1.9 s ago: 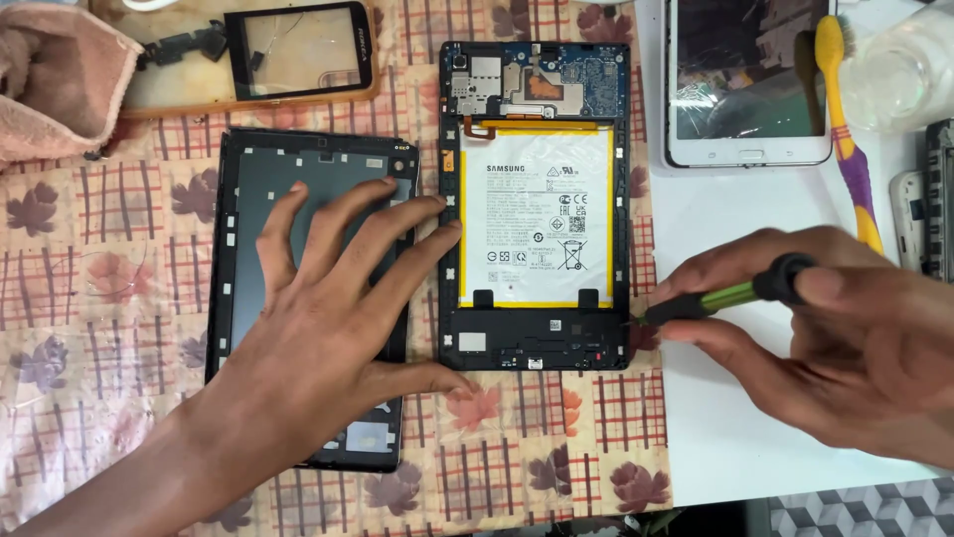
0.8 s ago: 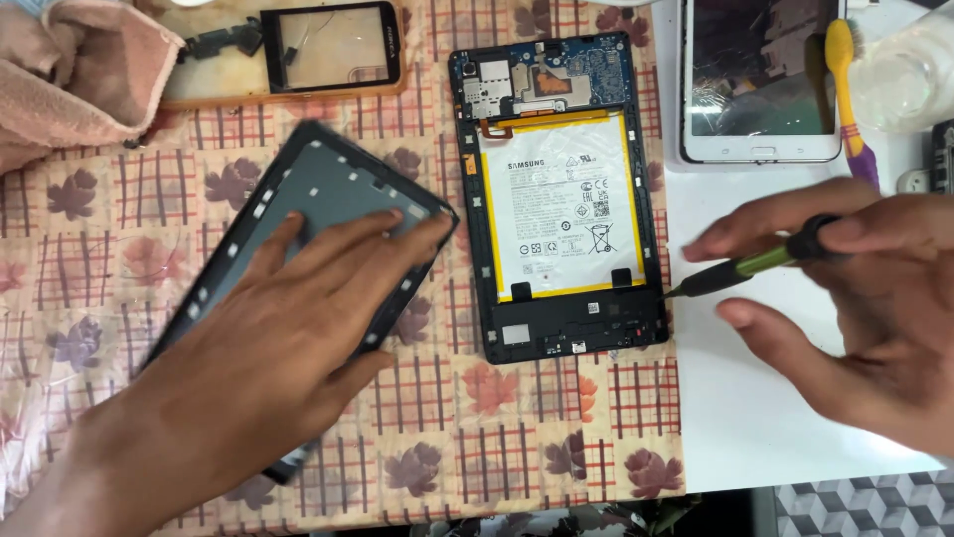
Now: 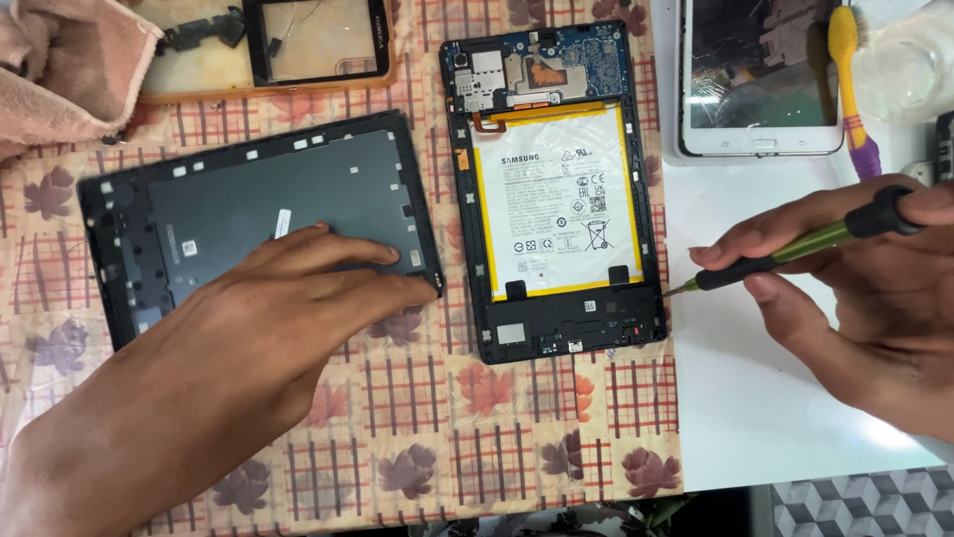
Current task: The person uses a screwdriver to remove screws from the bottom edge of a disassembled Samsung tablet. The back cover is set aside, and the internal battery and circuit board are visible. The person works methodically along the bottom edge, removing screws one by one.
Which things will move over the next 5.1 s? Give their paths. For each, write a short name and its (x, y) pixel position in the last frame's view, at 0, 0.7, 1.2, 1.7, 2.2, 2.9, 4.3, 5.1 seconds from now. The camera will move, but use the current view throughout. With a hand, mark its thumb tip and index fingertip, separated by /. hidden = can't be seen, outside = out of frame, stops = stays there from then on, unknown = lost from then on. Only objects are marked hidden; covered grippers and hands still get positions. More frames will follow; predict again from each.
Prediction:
black tablet back cover: (261, 237) (289, 213) (277, 228) stops
green and black screwdriver: (802, 248) (808, 241) (809, 245) (800, 260) (798, 260) (799, 261) (803, 268) (813, 272)
left hand: (314, 387)/(417, 295) (425, 322)/(468, 293) (434, 326)/(480, 307) (589, 474)/(625, 347) (598, 454)/(632, 345) (595, 455)/(625, 351) (592, 448)/(629, 357) (591, 435)/(626, 363)
right hand: (760, 290)/(764, 224) (766, 291)/(771, 217) (759, 286)/(760, 221) (745, 293)/(741, 244) (751, 297)/(776, 223) (750, 288)/(755, 243) (754, 288)/(754, 237) (767, 293)/(769, 249)

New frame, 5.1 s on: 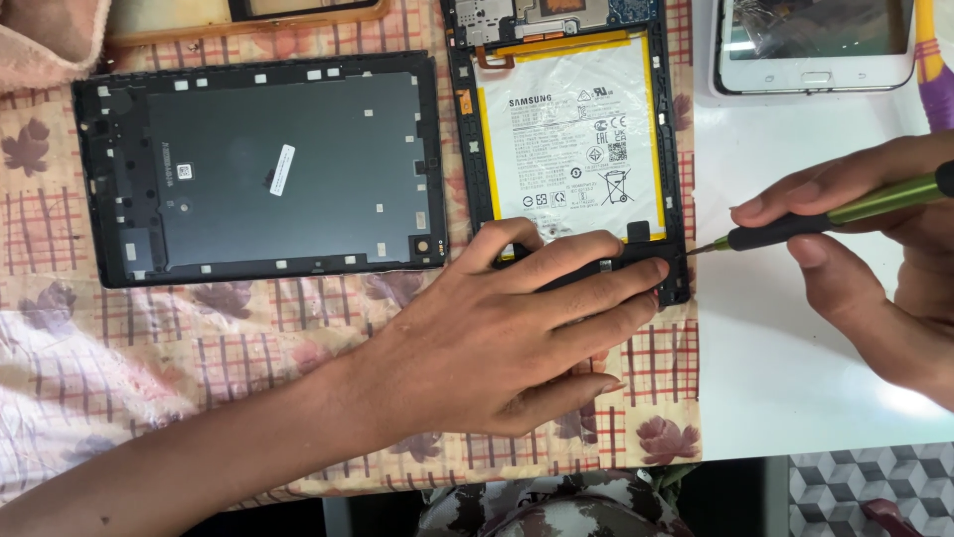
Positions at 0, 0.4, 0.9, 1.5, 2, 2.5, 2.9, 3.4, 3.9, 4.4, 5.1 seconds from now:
green and black screwdriver: (845, 215) (842, 212) (853, 214) (838, 216) (834, 235) (824, 235) (826, 240) (817, 241) (823, 243) (823, 245) (833, 251)
left hand: (600, 386)/(639, 314) (598, 386)/(640, 314) (599, 385)/(641, 312) (598, 387)/(635, 317) (597, 395)/(634, 325) (593, 390)/(637, 323) (595, 394)/(636, 324) (592, 397)/(635, 329) stops
right hand: (792, 240)/(798, 191) (788, 234)/(794, 189) (796, 232)/(803, 191) (782, 240)/(791, 193) (775, 253)/(777, 220) (772, 261)/(777, 213) (777, 267)/(781, 220) (764, 273)/(757, 231) (773, 266)/(776, 221) (768, 266)/(770, 222) (771, 279)/(774, 236)

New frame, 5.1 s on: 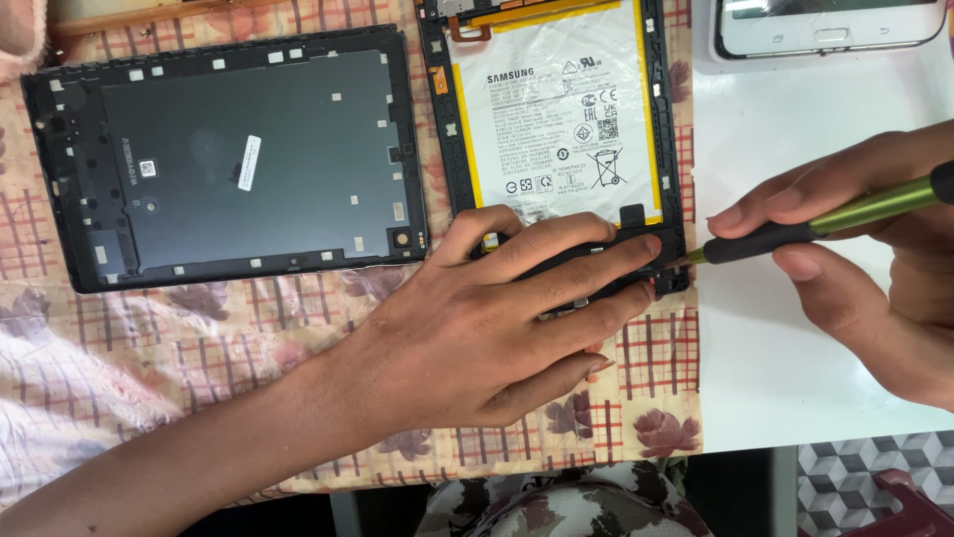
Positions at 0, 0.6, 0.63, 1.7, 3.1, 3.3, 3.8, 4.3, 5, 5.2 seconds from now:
green and black screwdriver: (833, 221) (852, 262) (849, 264) (765, 288) (692, 318) (681, 313) (649, 266) (603, 196) (516, 64) (735, 94)
left hand: (591, 375)/(627, 308) (606, 380)/(610, 308) (606, 383)/(602, 316) (579, 321)/(574, 301) (545, 300)/(569, 305) (546, 313)/(562, 304) (557, 321)/(565, 301) (593, 395)/(490, 413) (571, 387)/(478, 386) (567, 374)/(507, 369)
right hand: (770, 253)/(773, 208) (794, 284)/(783, 242) (793, 284)/(783, 243) (721, 317)/(701, 274) (673, 355)/(615, 325) (665, 348)/(612, 322) (627, 357)/(637, 318) (554, 228)/(559, 201) (501, 123)/(416, 6) (741, 137)/(749, 7)

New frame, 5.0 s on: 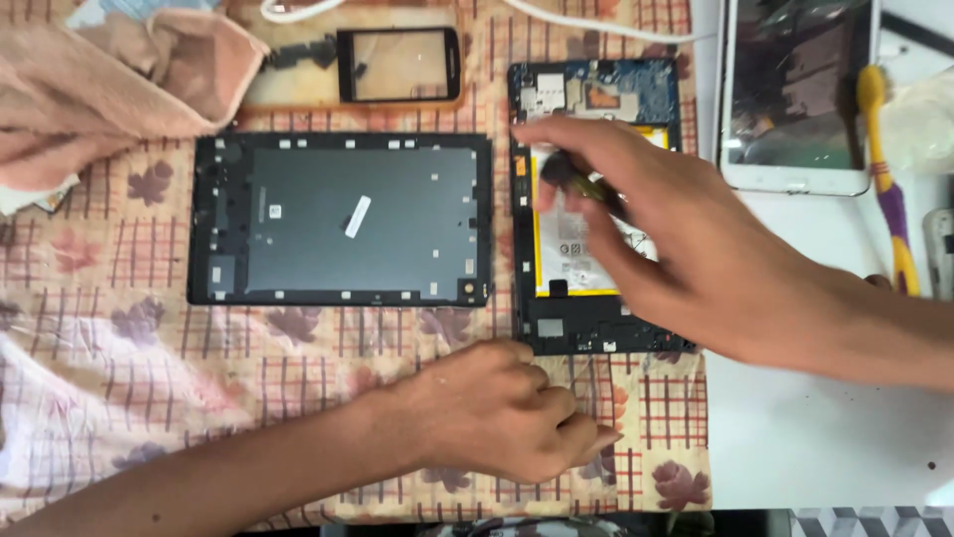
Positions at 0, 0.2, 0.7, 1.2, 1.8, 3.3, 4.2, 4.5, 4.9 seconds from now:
green and black screwdriver: (593, 188) (736, 225) (770, 256) (841, 236) (801, 293) (776, 338) (805, 324) (792, 337) (796, 333)
left hand: (603, 428)/(525, 422) (598, 419)/(545, 413) (604, 400)/(598, 397) (578, 374)/(628, 338) (601, 406)/(636, 339) (593, 409)/(644, 341) (597, 410)/(657, 361) (594, 401)/(659, 357) (601, 394)/(661, 354)
right hand: (577, 222)/(535, 148) (738, 249)/(744, 185) (731, 306)/(831, 232) (804, 289)/(909, 159) (748, 332)/(883, 239) (764, 390)/(850, 332) (739, 386)/(890, 275) (784, 398)/(882, 318) (774, 394)/(884, 322)

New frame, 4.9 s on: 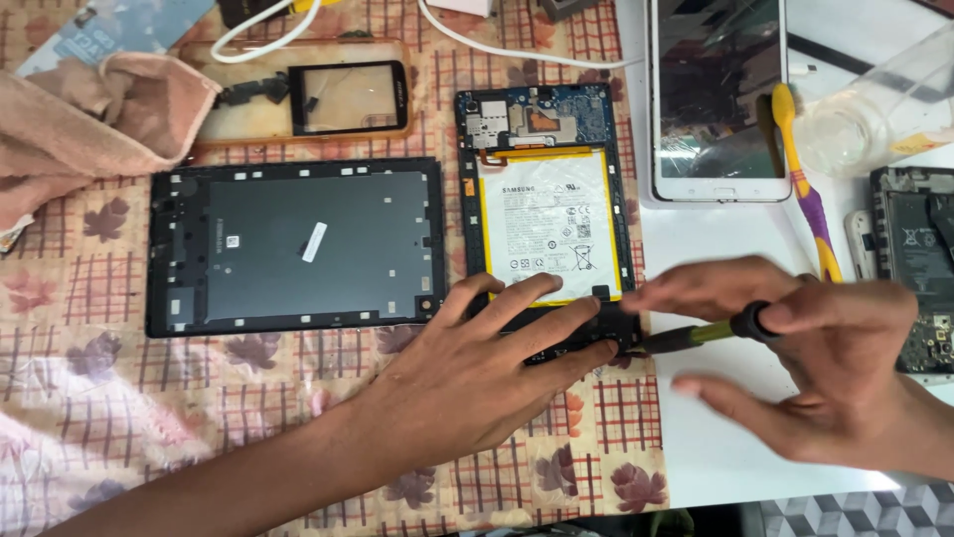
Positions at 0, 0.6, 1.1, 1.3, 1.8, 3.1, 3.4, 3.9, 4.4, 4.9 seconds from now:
green and black screwdriver: (707, 333) (714, 312) (698, 322) (707, 315) (704, 319) (707, 314) stops
left hand: (548, 401)/(599, 359) (549, 397)/(596, 356) (550, 398)/(597, 356) (553, 396)/(600, 357) (554, 384)/(605, 349) (575, 360)/(602, 349) (582, 362)/(599, 356) (582, 366)/(600, 358) (581, 365)/(598, 356) (583, 376)/(600, 356)
right hand: (697, 390)/(768, 318) (704, 348)/(776, 276) (703, 368)/(761, 302) (695, 349)/(770, 281) (683, 356)/(763, 300) (711, 348)/(769, 279) (711, 344)/(766, 273) stops

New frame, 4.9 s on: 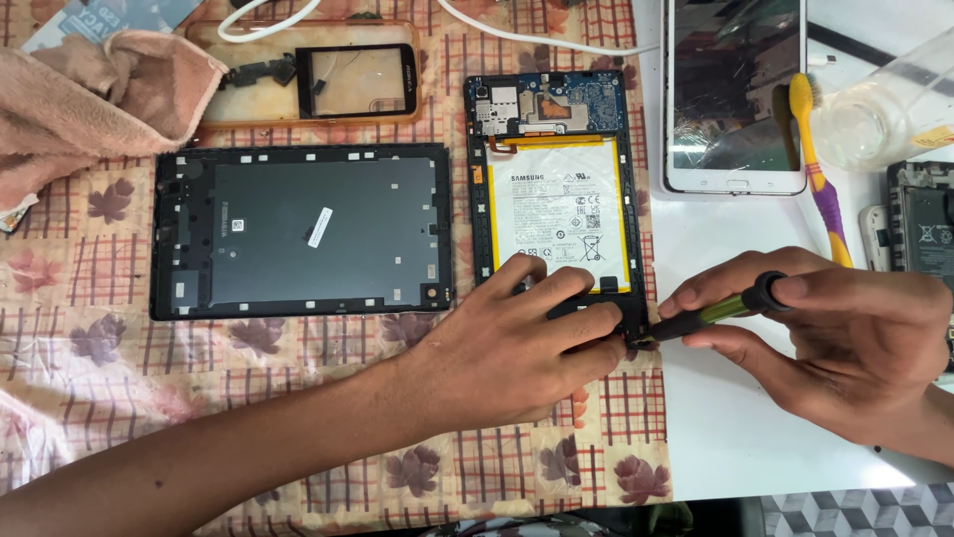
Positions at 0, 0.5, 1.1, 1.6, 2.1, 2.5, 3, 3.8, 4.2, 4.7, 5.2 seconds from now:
green and black screwdriver: (715, 310) (731, 312) (740, 314) (755, 311) (739, 310) (756, 308) (748, 303) (741, 290) (723, 296) (698, 346) (675, 361)
left hand: (587, 373)/(604, 354) (590, 369)/(604, 336) (617, 370)/(614, 356) (551, 376)/(579, 383) (575, 380)/(575, 366) (481, 301)/(484, 304) (396, 212)/(410, 220) (586, 373)/(599, 249) (588, 373)/(597, 267) (596, 381)/(591, 243) (594, 369)/(602, 260)
right hand: (718, 342)/(776, 271) (728, 349)/(793, 265) (723, 330)/(808, 235) (724, 346)/(764, 259) (727, 353)/(796, 263) (728, 342)/(785, 254) (729, 345)/(775, 251) (723, 316)/(816, 231) (706, 324)/(787, 248) (668, 377)/(726, 306) (664, 397)/(723, 349)

